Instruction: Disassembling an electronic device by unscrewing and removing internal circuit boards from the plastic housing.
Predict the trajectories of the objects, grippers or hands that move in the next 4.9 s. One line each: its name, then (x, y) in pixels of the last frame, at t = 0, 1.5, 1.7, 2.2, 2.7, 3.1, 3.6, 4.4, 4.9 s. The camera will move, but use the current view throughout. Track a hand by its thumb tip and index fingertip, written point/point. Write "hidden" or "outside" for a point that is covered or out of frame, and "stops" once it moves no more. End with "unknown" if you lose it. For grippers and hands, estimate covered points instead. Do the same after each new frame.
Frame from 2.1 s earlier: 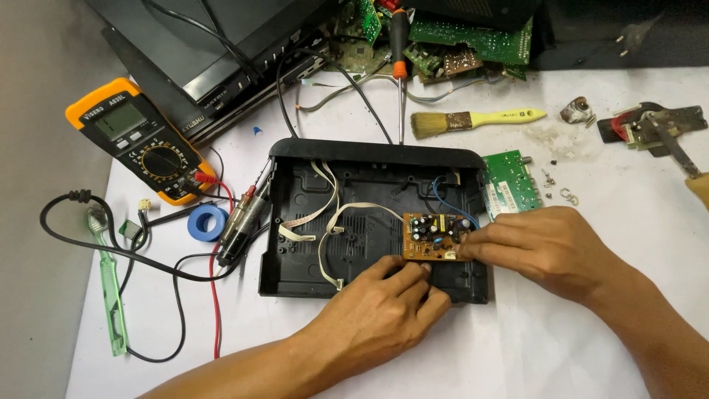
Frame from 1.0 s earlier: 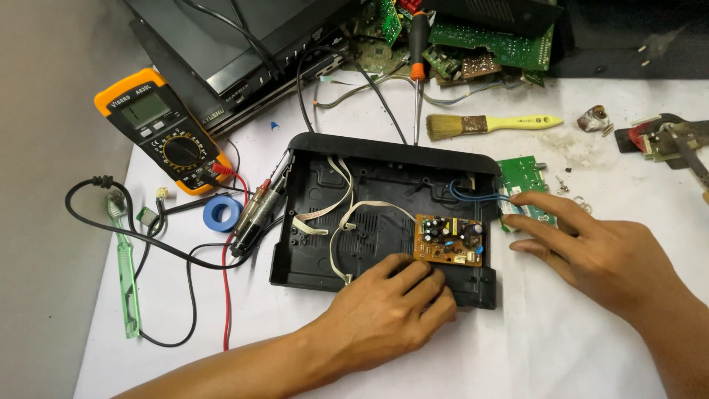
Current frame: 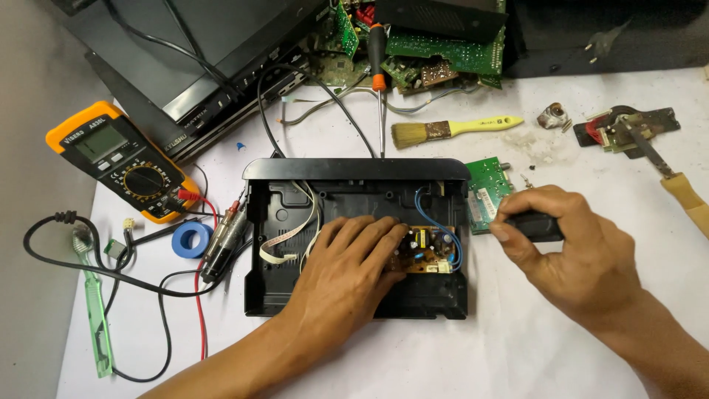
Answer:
black plastic device housing: (357, 237) (384, 170) (371, 185) (381, 280) (391, 275) (383, 238) stops
brown power supply circuit board: (422, 249) (459, 137) (450, 158) (456, 281) (460, 275) (451, 244) (443, 237) (449, 246) (452, 246)
small green circuit board with white labels: (490, 191) (490, 191) (490, 191) (490, 191) (493, 201) (515, 129) (466, 121) (488, 139) (488, 139)
short black-handled screwdriver: (530, 227) hidden hidden hidden (508, 201) (531, 132) (535, 157) (543, 203) (524, 225)
left hand: (400, 272)/(405, 228) (425, 189)/(413, 112) (415, 204)/(408, 134) (434, 319)/(427, 275) (403, 288)/(427, 283) (401, 250)/(418, 252) (425, 257)/(418, 214) (429, 267)/(422, 223) (431, 266)/(424, 222)
right hand: (496, 230)/(515, 204) (357, 247)/(334, 224) (368, 265)/(344, 246) (527, 356)/(524, 325) (509, 246)/(470, 162) (509, 180)/(495, 86) (496, 153)/(450, 85) (532, 212)/(540, 182) (510, 238)/(518, 212)

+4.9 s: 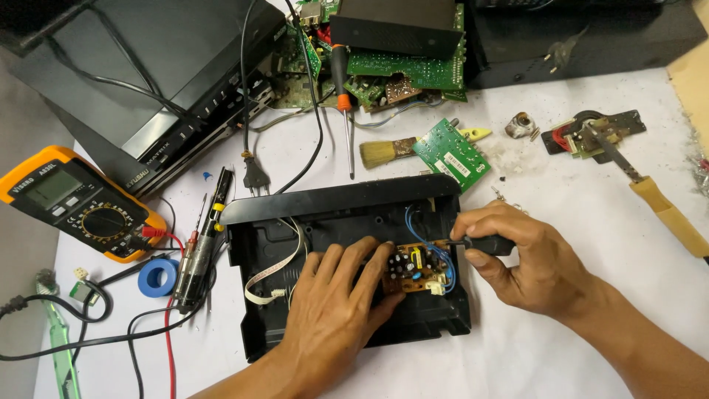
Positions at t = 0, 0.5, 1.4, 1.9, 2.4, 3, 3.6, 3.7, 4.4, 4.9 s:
short black-handled screwdriver: (485, 244) (483, 237) (471, 236) (453, 227) (433, 224) (437, 225) hidden hidden hidden hidden
blue wire pair with white connector: (432, 246) (432, 246) (432, 246) (432, 246) (432, 246) (432, 246) hidden hidden hidden (403, 212)
left hand: (400, 287)/(389, 245) (400, 287)/(387, 244) (398, 287)/(387, 241) (398, 284)/(386, 237) (397, 285)/(386, 239) (397, 283)/(383, 242) (401, 258)/(415, 225) (409, 250)/(422, 239) (405, 250)/(404, 238) (409, 238)/(411, 220)
right hand: (473, 258)/(478, 232) (476, 250)/(479, 223) (461, 249)/(464, 220) (439, 239)/(440, 211) (428, 249)/(441, 236) (424, 254)/(445, 220) (434, 232)/(457, 228) (438, 246)/(449, 250) (435, 223)/(463, 209) (465, 236)/(440, 240)

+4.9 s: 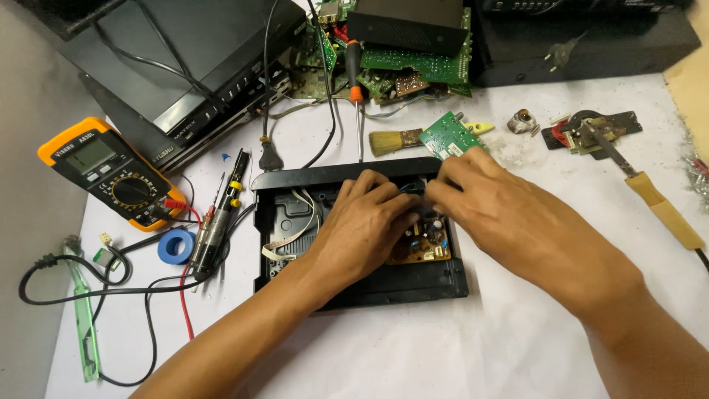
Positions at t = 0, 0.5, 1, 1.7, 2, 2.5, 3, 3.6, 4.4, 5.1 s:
short black-handled screwdriver: hidden hidden hidden hidden hidden hidden hidden (504, 193) (395, 199) (398, 196)
blue wire pair with white connector: (411, 188) hidden hidden hidden hidden hidden (406, 188) (391, 202) (371, 200) (372, 203)
left hand: (416, 216)/(418, 200) (429, 242)/(435, 213) (429, 245)/(436, 214) (429, 246)/(436, 214) (429, 245)/(426, 209) (428, 244)/(420, 218) (398, 252)/(407, 207) (354, 236)/(375, 223) (349, 228)/(361, 217) (362, 227)/(365, 221)
right hand: (469, 214)/(445, 216) (437, 221)/(448, 214) (484, 212)/(452, 218) (486, 181)/(449, 180) (448, 223)/(442, 205) (448, 220)/(440, 208) (501, 197)/(506, 197) (488, 199)/(470, 167) (380, 216)/(383, 191) (383, 208)/(391, 186)

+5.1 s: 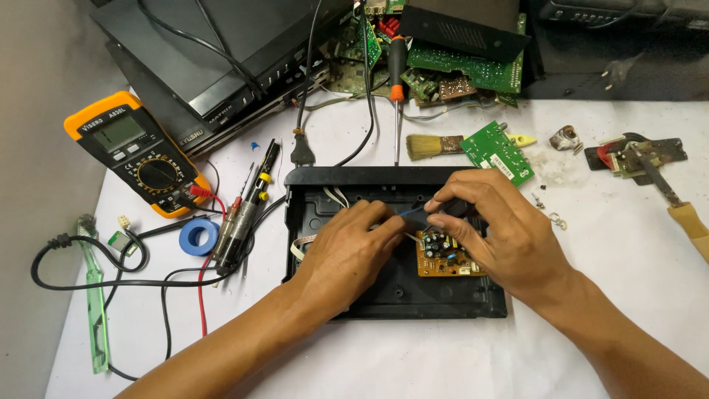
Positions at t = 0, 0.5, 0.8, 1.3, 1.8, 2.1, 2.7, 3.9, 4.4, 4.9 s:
brown power supply circuit board: (448, 253) (436, 259) (436, 260) (435, 260) (434, 262) (437, 258) (442, 256) (443, 257) (436, 260) (436, 259)
short black-handled screwdriver: (449, 208) (427, 216) (427, 217) (428, 219) (428, 221) hidden hidden hidden hidden hidden
blue wire pair with white connector: (411, 212) (405, 220) (397, 225) (398, 224) (406, 219) (398, 223) (409, 217) (410, 217) hidden hidden
left hand: (397, 235)/(400, 229) (401, 239)/(403, 236) (397, 241)/(415, 229) (404, 245)/(415, 231) (404, 248)/(422, 223) (409, 249)/(423, 227) (411, 250)/(422, 222) (413, 251)/(423, 223) (411, 224)/(413, 228) (412, 224)/(401, 232)
right hand: (430, 220)/(441, 197) (406, 230)/(450, 228) (468, 242)/(440, 252) (495, 234)/(440, 241) (419, 244)/(440, 214) (496, 240)/(433, 244) (422, 230)/(457, 214) (419, 229)/(458, 213) (456, 228)/(438, 237) (465, 224)/(441, 240)

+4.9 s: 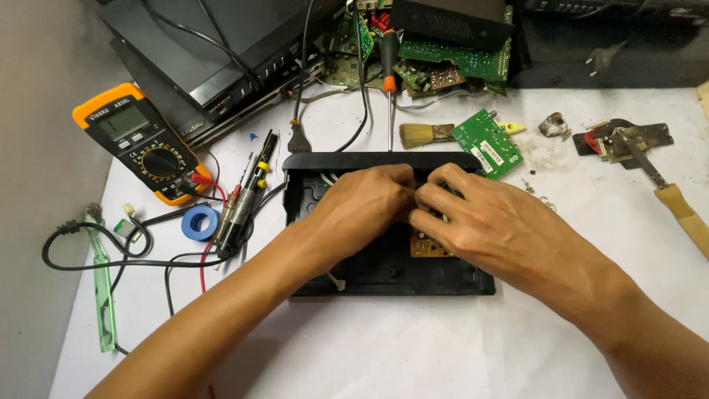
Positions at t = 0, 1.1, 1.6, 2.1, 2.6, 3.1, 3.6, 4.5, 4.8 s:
brown power supply circuit board: (430, 243) (459, 249) (459, 249) (443, 236) (443, 237) (435, 237) (433, 237) (433, 226) (425, 228)
short black-handled screwdriver: hidden (652, 212) (644, 212) (550, 234) (511, 211) (470, 234) (459, 237) hidden hidden
left hand: (406, 208)/(396, 217) (510, 211)/(501, 209) (537, 188)/(532, 195) (405, 250)/(416, 244) (398, 254)/(427, 251) (405, 253)/(418, 250) (405, 254)/(414, 251) (409, 249)/(404, 245) (411, 246)/(394, 246)
right hand: (456, 204)/(433, 220) (625, 195)/(637, 179) (618, 193)/(637, 178) (527, 236)/(539, 227) (491, 196)/(509, 203) (448, 222)/(465, 226) (435, 227)/(454, 227) (405, 256)/(450, 259) (417, 290)/(434, 243)

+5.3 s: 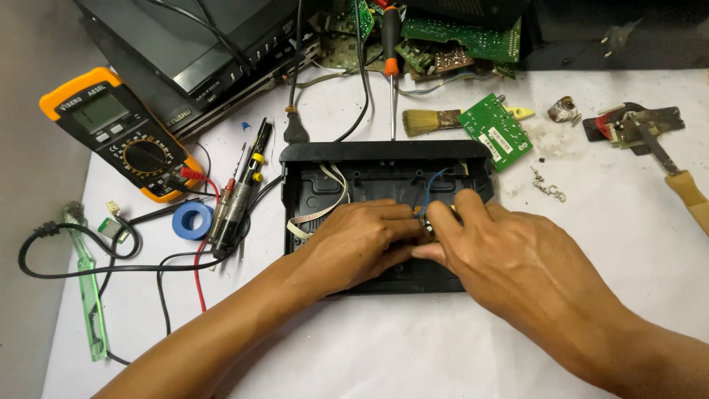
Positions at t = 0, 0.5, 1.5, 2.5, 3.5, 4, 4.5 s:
brown power supply circuit board: (429, 227) (430, 220) (437, 213) (436, 220) (452, 226) stops
left hand: (422, 249)/(421, 243) (419, 246)/(427, 243) (432, 255)/(422, 247) (439, 260)/(430, 246) (434, 247)/(421, 247) (424, 250)/(426, 246) (430, 249)/(420, 245)
right hand: (418, 249)/(464, 236) (470, 249)/(446, 256) (420, 255)/(452, 244) (418, 259)/(462, 234) (524, 237)/(525, 211) (530, 238)/(532, 217) (527, 239)/(527, 219)

